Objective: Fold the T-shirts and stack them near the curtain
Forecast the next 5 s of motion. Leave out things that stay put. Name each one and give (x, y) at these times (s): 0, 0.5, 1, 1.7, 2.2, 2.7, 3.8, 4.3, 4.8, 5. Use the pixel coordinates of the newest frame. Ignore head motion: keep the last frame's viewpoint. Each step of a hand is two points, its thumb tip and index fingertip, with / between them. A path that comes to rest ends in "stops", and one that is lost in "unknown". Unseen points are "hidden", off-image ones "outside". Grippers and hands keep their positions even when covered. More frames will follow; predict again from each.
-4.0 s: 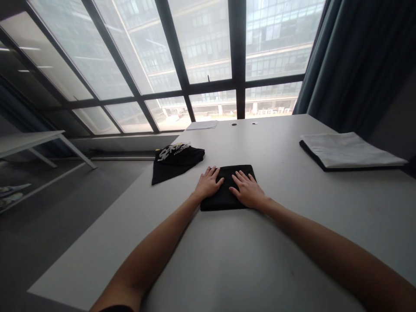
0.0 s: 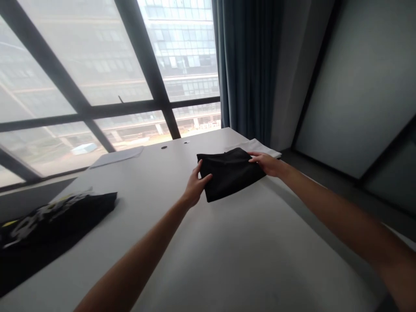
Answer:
plain black folded T-shirt: (231, 173) (252, 151) (253, 152) stops
black T-shirt with white and yellow print: (49, 230) (49, 230) (49, 230) (49, 230) (49, 230) (49, 230) (49, 230) (49, 230) (49, 230) (82, 222)
right hand: (249, 162)/(243, 154) (264, 144)/(264, 138) (266, 147)/(265, 144) (263, 139)/(261, 139) (266, 139)/(261, 137) (252, 155)/(250, 148) (196, 205)/(195, 197) stops

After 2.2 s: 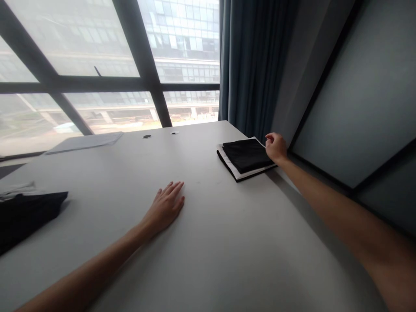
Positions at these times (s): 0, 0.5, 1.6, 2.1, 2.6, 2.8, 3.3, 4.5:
black T-shirt with white and yellow print: (27, 215) (27, 215) (27, 215) (27, 215) (27, 215) (34, 219) (42, 215) (154, 202)
left hand: (183, 196)/(185, 183) (156, 238)/(164, 219) (159, 243)/(164, 221) (159, 245)/(164, 223) (61, 231)/(36, 216) (33, 241)/(17, 235) outside (132, 238)/(142, 217)
right hand: (269, 141)/(264, 138) (251, 159)/(249, 151) (171, 220)/(172, 207) (173, 219)/(173, 208) (174, 219)/(175, 207) (174, 219)/(174, 207) (175, 219)/(175, 207) (162, 220)/(161, 209)

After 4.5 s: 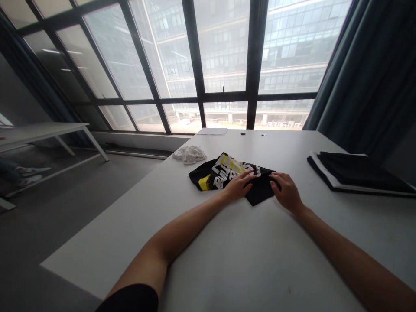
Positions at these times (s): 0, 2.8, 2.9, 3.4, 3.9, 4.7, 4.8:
black T-shirt with white and yellow print: (237, 178) (249, 158) (249, 157) (253, 159) (250, 158) (253, 156) (252, 156)
left hand: (251, 184)/(257, 176) (222, 141)/(221, 146) (223, 142)/(222, 146) (228, 152)/(232, 153) (215, 167)/(217, 154) (219, 170)/(222, 168) (217, 168)/(221, 167)
right hand: (271, 182)/(267, 176) (295, 145)/(298, 145) (293, 145)/(294, 144) (271, 161)/(267, 160) (279, 173)/(274, 175) (251, 166)/(249, 167) (261, 161)/(258, 157)

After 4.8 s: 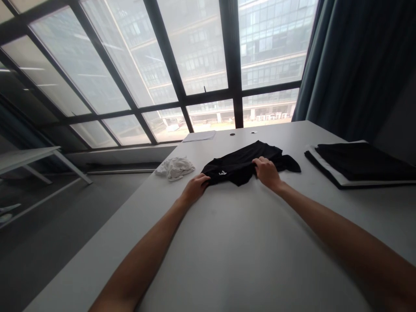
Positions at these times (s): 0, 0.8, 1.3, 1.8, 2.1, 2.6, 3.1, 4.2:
black T-shirt with white and yellow print: (246, 163) (248, 192) (248, 192) (253, 198) (255, 201) (257, 199) (264, 201) (260, 204)
left hand: (208, 182)/(212, 180) (222, 183)/(224, 186) (225, 192)/(222, 181) (225, 192)/(222, 187) (231, 194)/(233, 184) (232, 194)/(233, 182) (205, 210)/(216, 211) (210, 228)/(217, 206)
right hand: (257, 166)/(252, 162) (277, 209)/(272, 212) (266, 204)/(262, 190) (302, 210)/(296, 201) (326, 212)/(317, 205) (287, 220)/(282, 203) (304, 213)/(294, 196) (299, 221)/(287, 203)

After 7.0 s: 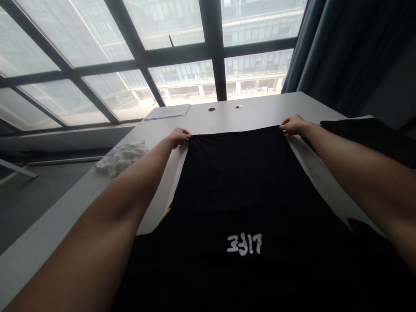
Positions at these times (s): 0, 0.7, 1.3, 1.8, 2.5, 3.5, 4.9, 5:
black T-shirt with white and yellow print: (246, 225) (245, 212) (241, 215) stops
left hand: (197, 137)/(191, 137) (188, 134)/(186, 128) (234, 212)/(239, 186) (239, 242)/(244, 205) (221, 166)/(219, 156) (237, 170)/(234, 156) (251, 200)/(247, 177) (249, 198)/(243, 176)
right hand: (275, 127)/(279, 126) (270, 119)/(273, 115) (245, 190)/(236, 175) (250, 231)/(242, 202) (250, 170)/(247, 159) (245, 162)/(243, 151) (251, 184)/(249, 168) (250, 183)/(248, 168)

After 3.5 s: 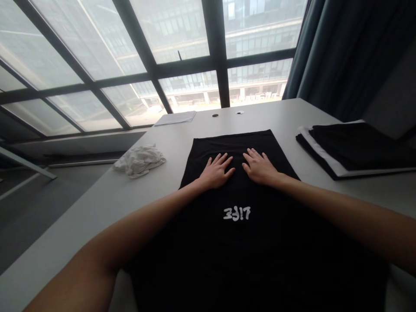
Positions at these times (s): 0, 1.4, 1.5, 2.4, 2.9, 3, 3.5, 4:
left hand: (236, 170)/(234, 158) (247, 196)/(245, 177) (246, 195)/(242, 175) (245, 148)/(252, 149) (207, 132)/(213, 131) (221, 135)/(228, 136) (213, 131)/(220, 130) (184, 134)/(191, 132)
right hand: (243, 164)/(242, 154) (248, 183)/(247, 169) (248, 182)/(246, 169) (268, 133)/(259, 134) (262, 130)/(254, 132) (251, 132)/(242, 135) (257, 121)/(247, 123) (277, 119)/(266, 120)

